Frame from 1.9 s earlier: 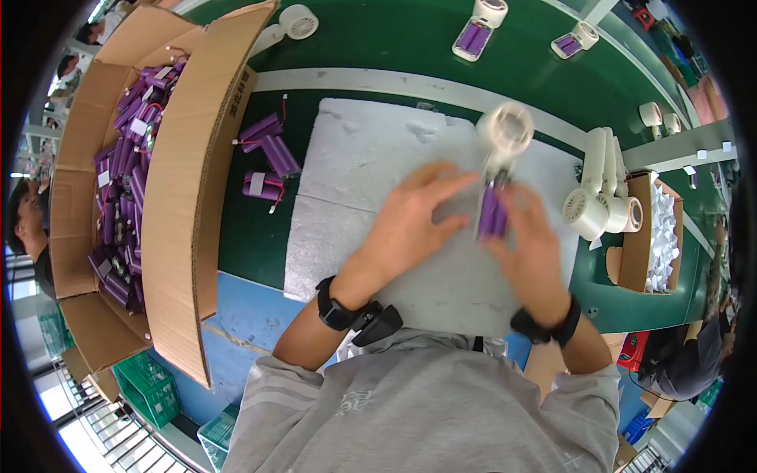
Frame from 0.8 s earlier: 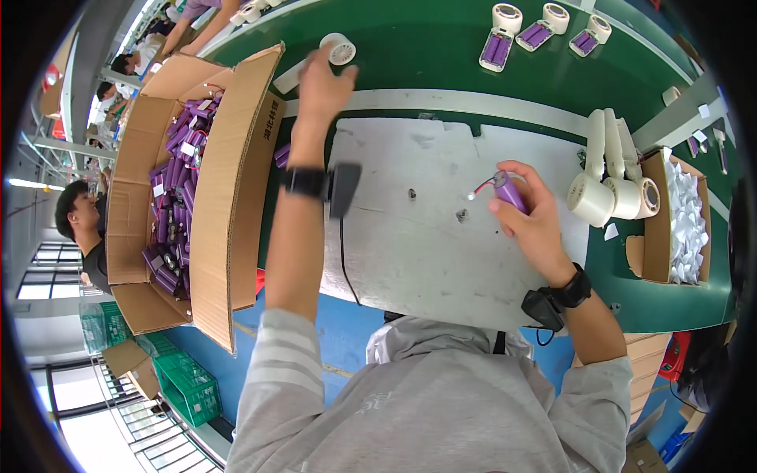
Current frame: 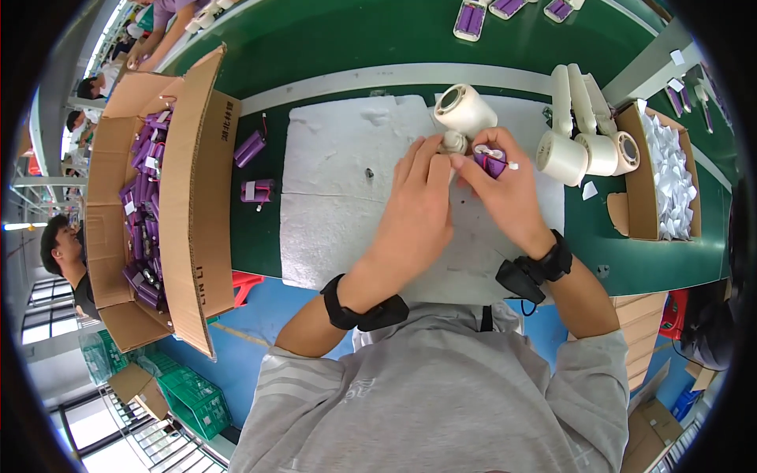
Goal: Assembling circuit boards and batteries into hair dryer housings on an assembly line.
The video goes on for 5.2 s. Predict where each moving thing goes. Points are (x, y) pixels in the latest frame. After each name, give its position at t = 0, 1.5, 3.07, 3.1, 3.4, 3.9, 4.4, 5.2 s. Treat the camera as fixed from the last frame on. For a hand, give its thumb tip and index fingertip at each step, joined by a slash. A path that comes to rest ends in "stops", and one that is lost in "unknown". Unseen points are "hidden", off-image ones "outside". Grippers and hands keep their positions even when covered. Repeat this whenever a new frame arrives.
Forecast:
white dryer housing: (462, 122) (458, 162) stops
purple battery pack: (490, 161) (488, 198) (507, 181) (508, 181) (507, 193) (505, 201) (504, 199) (500, 196)
left hand: (438, 190)/(444, 156) (441, 194)/(449, 172) (453, 200)/(449, 187) (452, 199)/(449, 186) (449, 190)/(450, 183) (442, 196)/(447, 185) (439, 195)/(445, 165) (437, 192)/(449, 161)
right hand: (459, 160)/(469, 150) (459, 192)/(461, 178) (465, 180)/(463, 169) (464, 180)/(464, 170) (467, 180)/(467, 170) (461, 196)/(459, 189) (461, 192)/(457, 185) (458, 185)/(454, 160)

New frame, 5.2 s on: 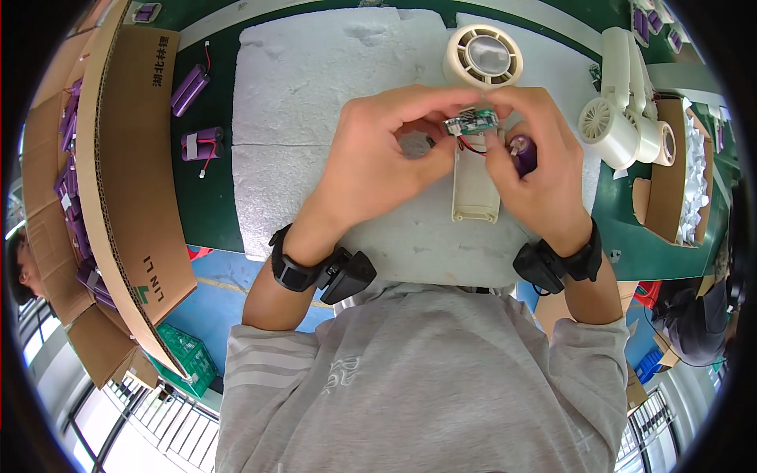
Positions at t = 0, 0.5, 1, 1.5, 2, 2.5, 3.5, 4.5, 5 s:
white dryer housing: (483, 106) (483, 106) (483, 106) (481, 110) (481, 111) (482, 114) (483, 123) (486, 124) (474, 126)
purple battery pack: (523, 154) (527, 153) (525, 149) (533, 158) (528, 157) (522, 163) (537, 171) (530, 175) (520, 172)
small green circuit board: (472, 122) (481, 122) (475, 122) (481, 131) (479, 130) (477, 130) (482, 140) (485, 145) (472, 141)
left hand: (451, 143)/(474, 105) (444, 136)/(468, 114) (456, 144)/(467, 113) (463, 155)/(475, 114) (462, 154)/(468, 115) (464, 144)/(472, 112) (470, 162)/(490, 139) (468, 159)/(491, 140) (454, 155)/(475, 134)
right hand: (480, 137)/(483, 106) (479, 138)/(486, 103) (477, 130)/(484, 101) (491, 138)/(497, 120) (486, 136)/(492, 124) (486, 139)/(491, 121) (544, 188)/(545, 152) (547, 196)/(556, 190) (536, 186)/(543, 184)

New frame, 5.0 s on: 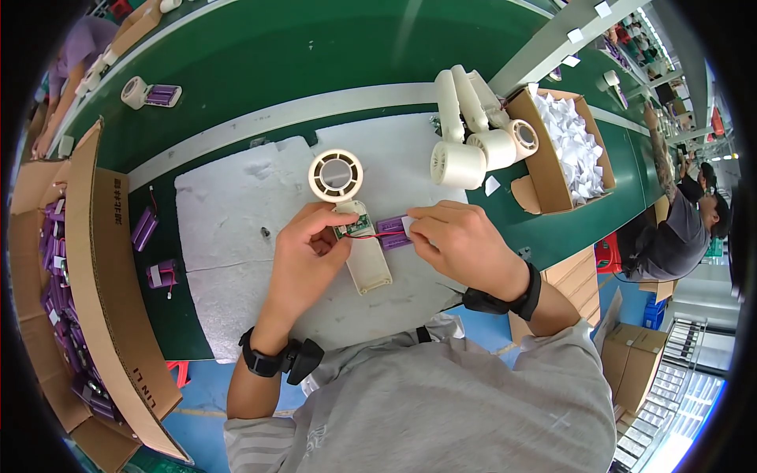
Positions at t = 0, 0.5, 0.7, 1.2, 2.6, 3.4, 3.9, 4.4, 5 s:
white dryer housing: (350, 213) (348, 215) (348, 213) (354, 210) (361, 208) (360, 206) (360, 194) (318, 19) (318, 19)
purple battery pack: (396, 232) (398, 232) (406, 232) (412, 243) (379, 261) (381, 255) (382, 239) (330, 24) (330, 24)
white dryer housing: (455, 144) (455, 144) (455, 144) (455, 144) (455, 144) (455, 144) (455, 144) (465, 141) (418, 168)
left hand: (344, 240)/(353, 218) (344, 241)/(352, 218) (346, 240)/(354, 214) (350, 239)/(359, 214) (345, 240)/(363, 215) (358, 264)/(362, 213) (354, 243)/(345, 192) (170, 282)/(177, 243) (157, 257)/(147, 245)
right hand: (417, 236)/(421, 231) (427, 232)/(421, 223) (558, 160)/(557, 153) (415, 255)/(389, 218) (394, 287)/(373, 256) (379, 283)/(361, 235) (381, 264)/(362, 213) (472, 173)/(458, 124) (459, 124)/(404, 112)

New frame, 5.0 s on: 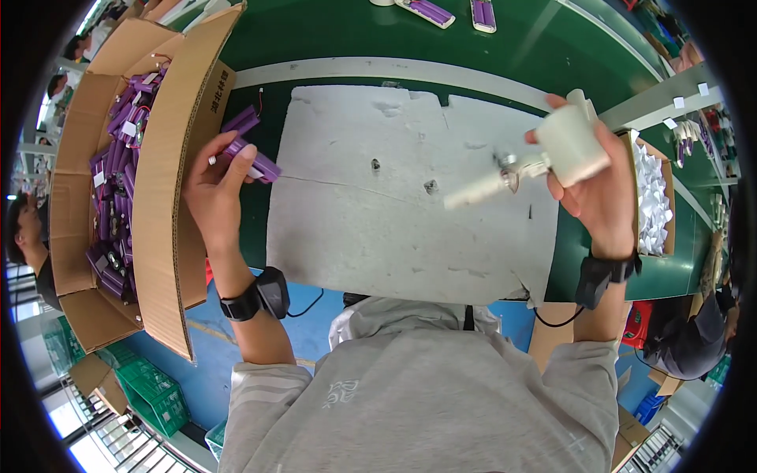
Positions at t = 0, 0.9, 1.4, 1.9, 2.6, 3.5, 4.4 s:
white dryer housing: (542, 158) (478, 159) stops
purple battery pack: (251, 160) (514, 194) (503, 192) (496, 198) (494, 205) (511, 191) (505, 194)
small green circuit board: (506, 166) (455, 163) (449, 170) (447, 176) (450, 172) (447, 166) (463, 162)
left hand: (251, 152)/(243, 138) (465, 159)/(466, 139) (459, 191)/(462, 178) (446, 192)/(460, 173) (447, 188)/(460, 182) (465, 187)/(464, 180) (457, 183)/(466, 161)
right hand: (590, 134)/(544, 108) (488, 176)/(488, 148) (477, 188)/(478, 174) (469, 197)/(472, 184) (472, 201)/(473, 187) (483, 188)/(478, 176) (474, 189)/(478, 188)

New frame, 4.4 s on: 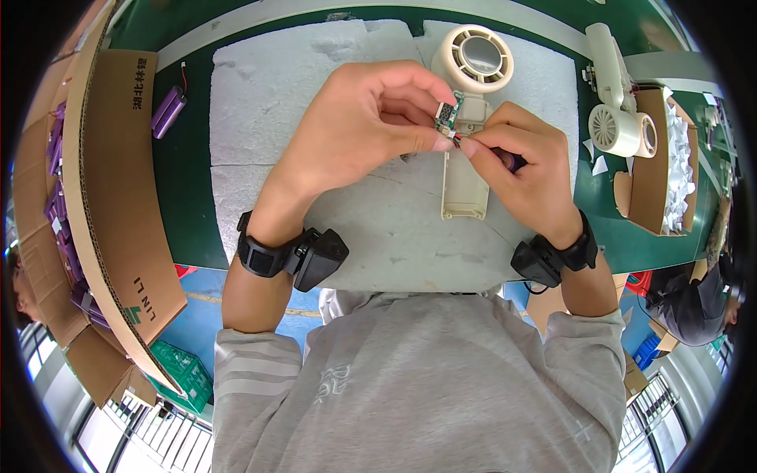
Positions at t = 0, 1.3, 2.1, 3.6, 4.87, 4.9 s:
small green circuit board: (448, 115) (475, 123) (468, 128) stops
left hand: (442, 143)/(453, 111) (444, 134)/(460, 114) (440, 138)/(470, 111) (457, 150)/(481, 124) stops
right hand: (467, 146)/(472, 144) (469, 132)/(478, 98) (481, 137)/(481, 116) (540, 176)/(542, 161) (532, 179)/(537, 175) (532, 180)/(537, 177)

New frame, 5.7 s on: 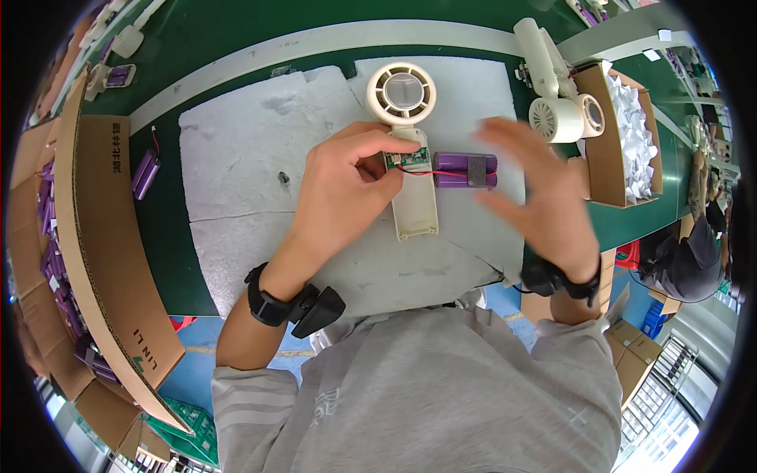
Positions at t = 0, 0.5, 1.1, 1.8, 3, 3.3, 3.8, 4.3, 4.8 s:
white dryer housing: (407, 141) (395, 133) (396, 134) (398, 133) (405, 142) (428, 68) outside stops
purple battery pack: (465, 170) (457, 205) (426, 210) (408, 196) (396, 206) (412, 123) (436, 73) (461, 21) outside
white dryer housing: hidden hidden hidden hidden outside outside outside outside (324, 111)
purple battery pack: (145, 174) (145, 174) (145, 174) (145, 174) (145, 174) (145, 174) (150, 161) (156, 146) (164, 129)
left hand: (394, 172)/(414, 148) (387, 164)/(402, 138) (387, 174)/(406, 140) (379, 162)/(408, 140) (398, 195)/(411, 149) (392, 157)/(392, 105) (171, 142)/(155, 110) (196, 155)/(185, 134) (175, 102)/(169, 93)
right hand: (486, 182)/(481, 129) (488, 239)/(422, 150) (444, 249)/(414, 177) (430, 226)/(412, 186) (426, 231)/(410, 175) (436, 153)/(435, 92) outside outside (434, 148)/(438, 133)

